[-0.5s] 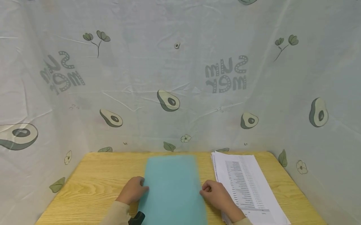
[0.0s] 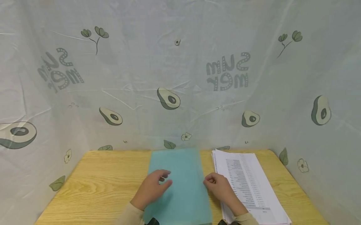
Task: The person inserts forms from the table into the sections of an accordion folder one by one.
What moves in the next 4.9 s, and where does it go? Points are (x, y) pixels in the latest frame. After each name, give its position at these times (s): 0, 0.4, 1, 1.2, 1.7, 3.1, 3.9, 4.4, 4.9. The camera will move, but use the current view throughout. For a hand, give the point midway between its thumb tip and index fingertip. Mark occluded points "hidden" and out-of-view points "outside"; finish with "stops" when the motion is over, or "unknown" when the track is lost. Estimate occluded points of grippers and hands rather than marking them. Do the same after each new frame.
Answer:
translucent blue accordion folder: (178, 186) (177, 187) (173, 188) (173, 187) (171, 186) (173, 185) (171, 184) (171, 183) (165, 183)
left hand: (173, 177) (205, 190) (205, 199) (203, 196) (199, 185) (184, 172) (167, 171) (164, 165) (159, 165)
right hand: (207, 182) (207, 180) (208, 190) (208, 194) (204, 197) stops

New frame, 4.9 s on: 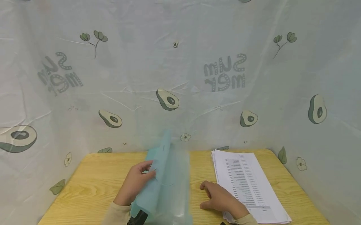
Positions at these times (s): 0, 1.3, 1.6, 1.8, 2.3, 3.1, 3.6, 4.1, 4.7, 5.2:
printed form with long shaded list: (248, 184) (248, 184) (246, 185) (245, 185) (246, 180) (246, 172) (222, 166) (224, 161) stops
right hand: (203, 198) (257, 177) (270, 185) (269, 185) unknown

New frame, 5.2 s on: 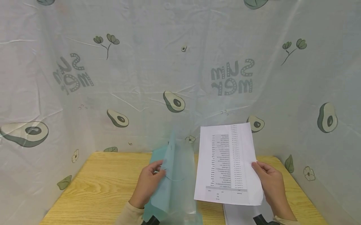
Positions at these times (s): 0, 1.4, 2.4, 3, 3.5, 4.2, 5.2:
printed form with long shaded list: (228, 165) (203, 170) (200, 172) (192, 175) (187, 176) (185, 176) (182, 177)
right hand: (255, 162) (231, 163) (226, 165) (211, 167) (208, 172) (206, 176) (199, 179)

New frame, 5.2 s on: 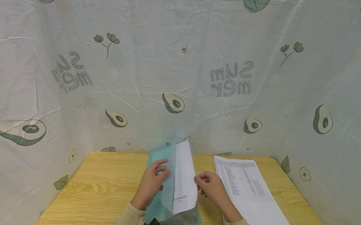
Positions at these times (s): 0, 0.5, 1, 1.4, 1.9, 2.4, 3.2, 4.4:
right hand: (198, 179) (196, 182) (194, 181) (193, 182) (191, 183) (191, 183) (192, 183) (240, 177)

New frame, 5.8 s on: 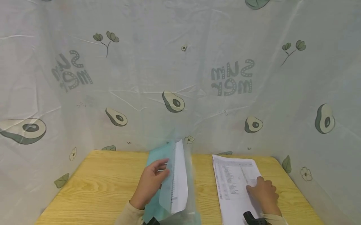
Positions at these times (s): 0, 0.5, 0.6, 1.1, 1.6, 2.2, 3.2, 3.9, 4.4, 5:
printed form with half-page table: (243, 189) (231, 189) (231, 189) (225, 189) (225, 190) (223, 190) (226, 191) (228, 183) (232, 180) (233, 175)
stack of printed forms: (243, 192) (231, 192) (231, 191) (227, 192) (226, 193) (226, 194) (224, 222) stops
right hand: (257, 184) (253, 183) (253, 184) (248, 184) (250, 183) (248, 181) (244, 179) (251, 175) (255, 172) (257, 169)

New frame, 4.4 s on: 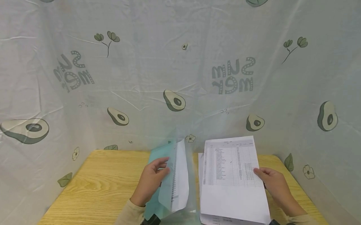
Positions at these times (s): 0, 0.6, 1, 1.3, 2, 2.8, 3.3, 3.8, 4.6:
printed form with half-page table: (233, 178) (234, 173) (232, 173) (227, 174) (213, 175) (203, 175) (196, 177) stops
right hand: (257, 170) (259, 168) (256, 167) (250, 168) (233, 169) (223, 167) (212, 167) (209, 166) (208, 182)

